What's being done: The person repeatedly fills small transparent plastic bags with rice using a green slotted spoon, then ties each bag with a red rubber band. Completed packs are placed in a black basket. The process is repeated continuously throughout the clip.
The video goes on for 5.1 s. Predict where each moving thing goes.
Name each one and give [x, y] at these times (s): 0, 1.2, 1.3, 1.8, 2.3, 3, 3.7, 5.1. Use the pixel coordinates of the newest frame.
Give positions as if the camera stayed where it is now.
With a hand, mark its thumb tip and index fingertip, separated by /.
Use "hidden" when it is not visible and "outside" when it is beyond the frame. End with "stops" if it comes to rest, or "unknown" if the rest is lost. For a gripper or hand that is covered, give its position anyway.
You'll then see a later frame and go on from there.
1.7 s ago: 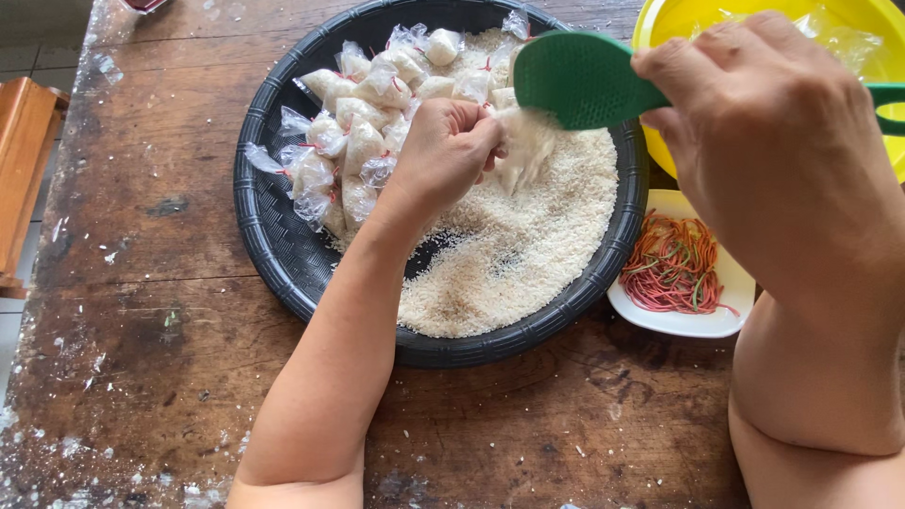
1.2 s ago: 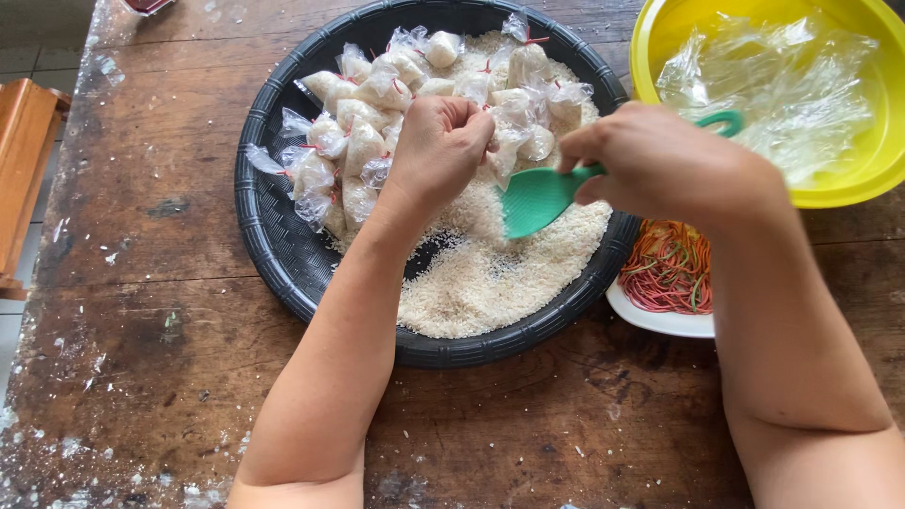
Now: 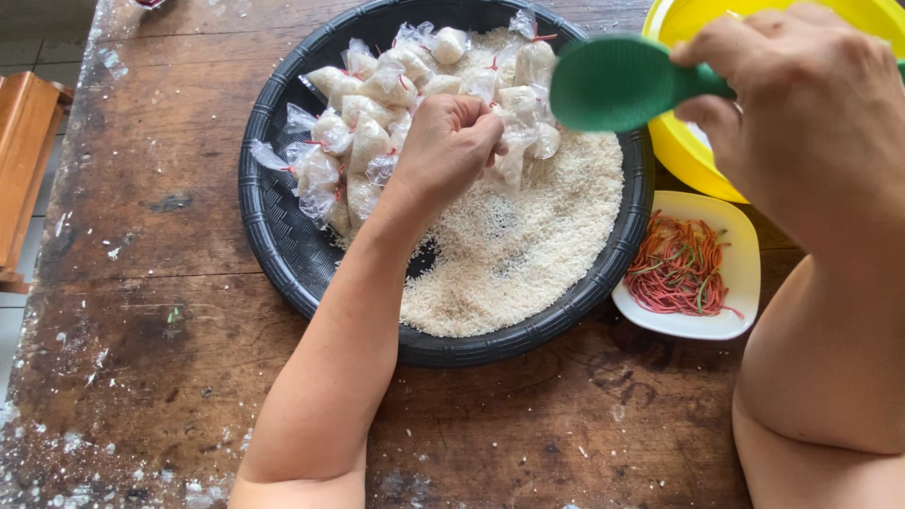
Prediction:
green slotted spoon: [672, 81] [621, 165] stops
small clear plastic rice bag: [512, 153] [528, 152] [535, 149] [538, 144] [544, 168] [559, 133] [544, 116] [539, 110]
left hand: [498, 117]/[500, 152] [549, 191]/[548, 177] [547, 192]/[543, 180] [550, 196]/[544, 187] [553, 172]/[552, 155] [532, 110]/[542, 100] [529, 97]/[534, 88] [515, 90]/[518, 99]
right hand: [664, 111]/[680, 72] [546, 149]/[546, 117] [566, 120]/[565, 82] [536, 171]/[551, 65] [551, 139]/[556, 138] [582, 96]/[547, 78] [554, 100]/[552, 58] [512, 167]/[549, 49]

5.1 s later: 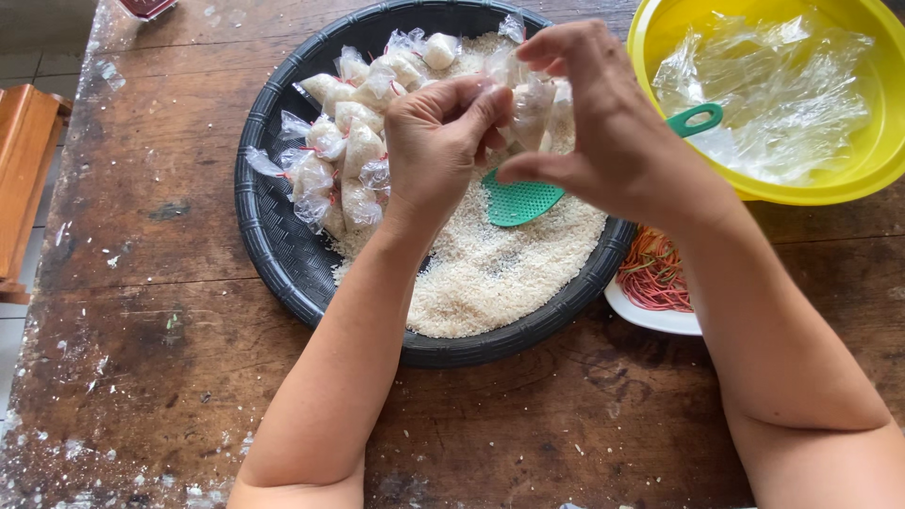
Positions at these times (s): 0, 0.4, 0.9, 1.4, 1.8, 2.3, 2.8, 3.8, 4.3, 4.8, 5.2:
small clear plastic rice bag: [527, 113] [527, 127] [528, 135] [566, 123] [605, 104] [589, 125] [620, 95] [552, 166] [550, 149] [521, 100] [543, 137]
red rubber band: hidden hidden hidden hidden hidden hidden hidden [525, 137] [533, 126] [535, 116] [536, 107]
left hand: [503, 95]/[507, 103] [510, 96]/[517, 101] [527, 118]/[530, 108] [545, 124]/[536, 49] [614, 221]/[613, 224] [629, 276]/[623, 279] [551, 149]/[560, 147] [540, 148]/[544, 144] [538, 130]/[538, 134] [489, 92]/[498, 100] [513, 105]/[516, 126]
right hand: [501, 170]/[533, 54] [506, 159]/[533, 68] [540, 129]/[528, 113] [557, 115]/[553, 113] [615, 90]/[623, 85] [587, 113]/[592, 110] [618, 71]/[618, 73] [526, 125]/[530, 117] [549, 128]/[545, 118] [529, 141]/[537, 149] [552, 105]/[543, 101]

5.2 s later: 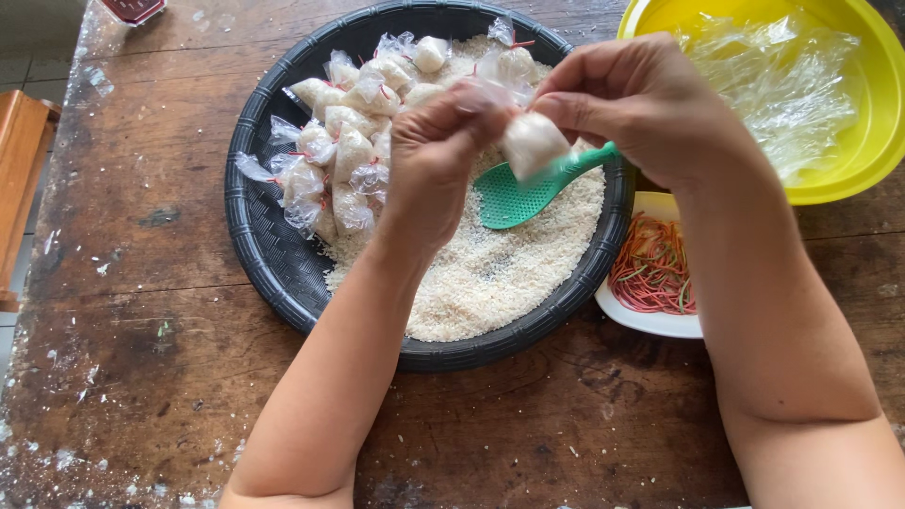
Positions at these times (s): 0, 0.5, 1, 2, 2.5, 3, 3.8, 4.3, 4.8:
small clear plastic rice bag: [532, 140] [498, 78] [537, 143] [535, 152] [524, 156] [526, 157] [504, 148] [508, 154] [509, 156]
red rubber band: [525, 110] [482, 127] [535, 105] [524, 114] [525, 138] [514, 112] [504, 113] [508, 132] [509, 115]
left hand: [501, 109]/[504, 130] [448, 97]/[454, 90] [520, 125]/[527, 106] [521, 134]/[522, 121] [519, 126]/[514, 119] [512, 121]/[517, 114] [499, 120]/[502, 110] [502, 123]/[501, 110] [504, 122]/[509, 112]
right hand: [541, 108]/[532, 104] [491, 147]/[506, 154] [558, 109]/[556, 103] [539, 117]/[534, 105] [540, 131]/[550, 77] [529, 132]/[524, 117] [517, 137]/[520, 133] [513, 138]/[523, 133] [505, 136]/[530, 116]

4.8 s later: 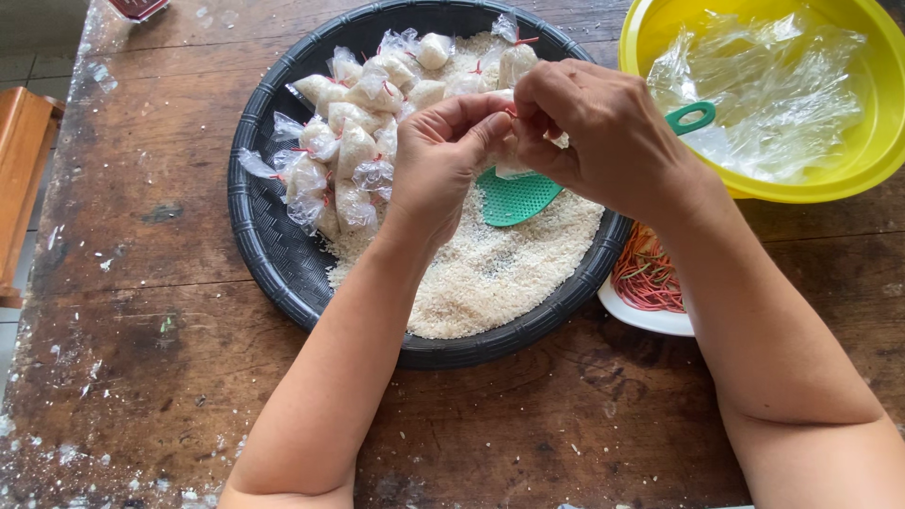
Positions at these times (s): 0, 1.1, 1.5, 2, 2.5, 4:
small clear plastic rice bag: [511, 153] [517, 142] [471, 101] hidden hidden hidden
small clear plastic rice bag: hidden hidden hidden hidden [646, 37] [508, 144]
left hand: [506, 119]/[511, 108] [498, 117]/[507, 115] [461, 82]/[446, 58] [482, 97]/[462, 64] [487, 98]/[486, 72] [505, 116]/[511, 122]
right hand: [506, 132]/[532, 112] [506, 170]/[522, 124] [520, 93]/[538, 60] [657, 77]/[693, 26] [705, 36]/[684, 42] [511, 171]/[519, 157]

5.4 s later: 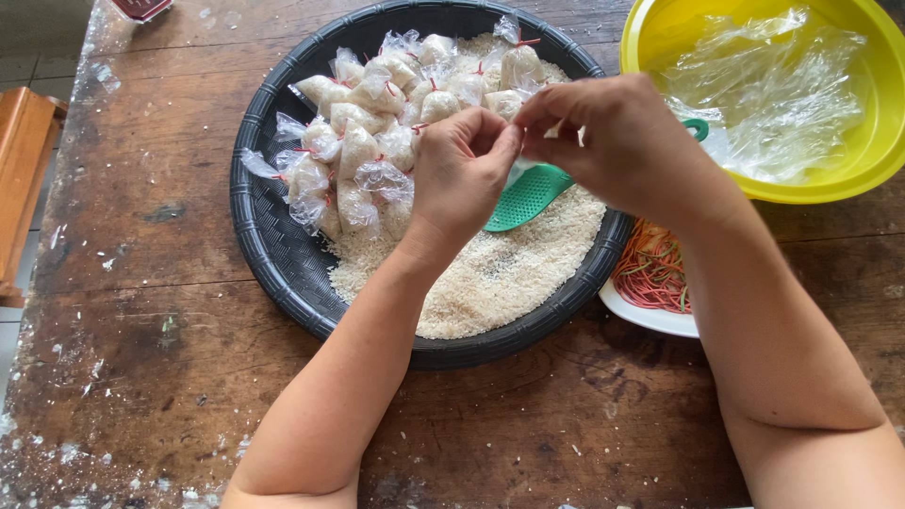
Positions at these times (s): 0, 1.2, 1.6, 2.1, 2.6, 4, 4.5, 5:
green slotted spoon: [552, 181] [517, 184] [600, 160] [660, 92] [671, 116] [649, 90] [643, 151] [536, 169]
small clear plastic rice bag: [515, 161] [494, 125] [494, 134] [512, 162] [497, 158] [516, 169] [490, 154] [475, 147]
left hand: [517, 131]/[515, 150] [478, 87]/[476, 111] [478, 99]/[472, 127] [497, 135]/[493, 155] [493, 125]/[490, 146] [506, 135]/[501, 162] [484, 112]/[487, 133] [461, 93]/[464, 119]
right hand: [524, 145]/[515, 131] [514, 203]/[506, 190] [605, 186]/[588, 152] [661, 113]/[666, 66] [699, 117]/[692, 92] [666, 106]/[672, 69] [662, 177]/[657, 128] [541, 185]/[562, 183]

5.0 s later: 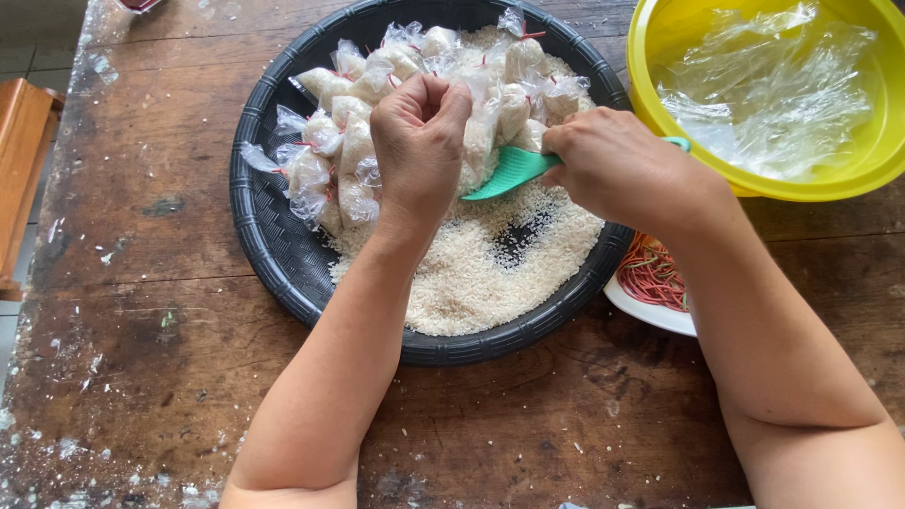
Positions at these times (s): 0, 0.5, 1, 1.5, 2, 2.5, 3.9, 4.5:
green slotted spoon: [540, 164] [656, 131] [648, 84] [580, 182] stops
small clear plastic rice bag: [478, 141] [492, 150] [519, 161] [497, 153] [527, 156] [528, 146] [545, 136] [552, 136]
left hand: [464, 86]/[467, 112] [483, 104]/[483, 131] [501, 125]/[500, 151] [488, 112]/[492, 139] [532, 117]/[527, 120] [547, 174]/[546, 152] [519, 114]/[520, 119] [527, 118]/[527, 127]
right hand: [544, 180]/[565, 179] [674, 159]/[665, 113] [667, 115]/[675, 75] [598, 196]/[586, 174] [543, 146]/[555, 141] [561, 117]/[578, 67] [549, 97]/[524, 67] [546, 95]/[540, 50]

